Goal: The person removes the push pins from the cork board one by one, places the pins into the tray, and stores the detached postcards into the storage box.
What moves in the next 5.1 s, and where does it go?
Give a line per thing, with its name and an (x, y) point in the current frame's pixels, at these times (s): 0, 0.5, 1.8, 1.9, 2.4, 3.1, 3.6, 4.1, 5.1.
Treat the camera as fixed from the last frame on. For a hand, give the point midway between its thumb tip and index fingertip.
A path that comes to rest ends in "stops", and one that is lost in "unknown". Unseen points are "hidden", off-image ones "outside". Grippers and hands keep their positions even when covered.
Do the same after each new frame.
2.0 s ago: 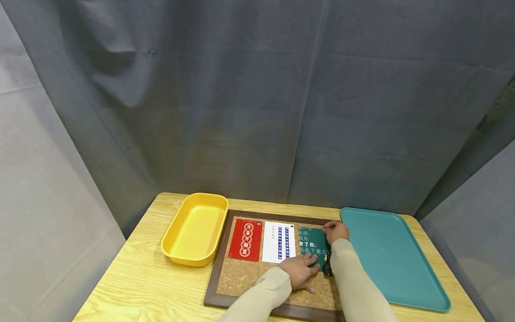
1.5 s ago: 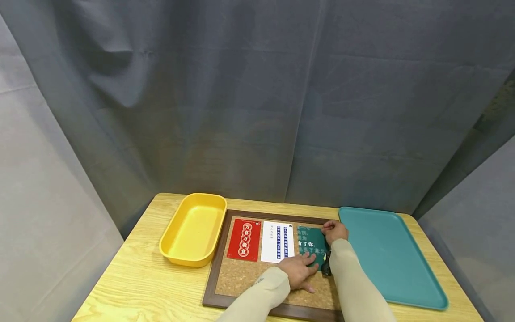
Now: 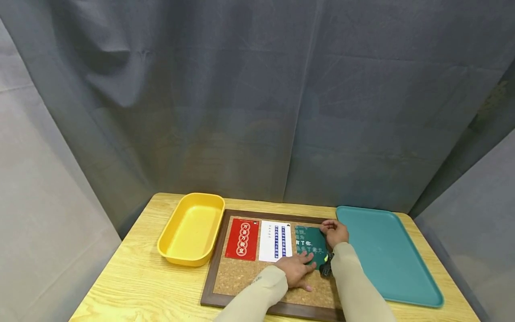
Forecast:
small metal push pin: (321, 227) (339, 225) (368, 254) stops
right hand: (328, 223) (345, 222) (376, 249) (376, 249) (376, 249) (375, 247) (368, 241) (348, 231) (333, 229)

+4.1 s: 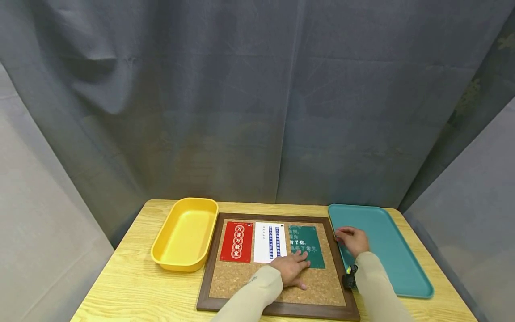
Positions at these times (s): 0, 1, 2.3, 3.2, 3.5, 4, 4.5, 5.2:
left hand: (315, 272) (315, 272) (315, 272) (315, 272) (315, 272) (302, 264) (275, 248) (230, 241)
right hand: (341, 228) (326, 227) (321, 230) stops

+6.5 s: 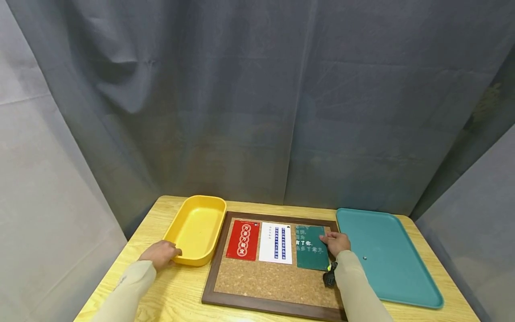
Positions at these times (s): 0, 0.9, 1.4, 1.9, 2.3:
dark green postcard with white text: (312, 247) (312, 247) (313, 247) (303, 235) (273, 226)
right hand: (329, 234) (329, 234) (329, 234) (320, 221) (290, 213)

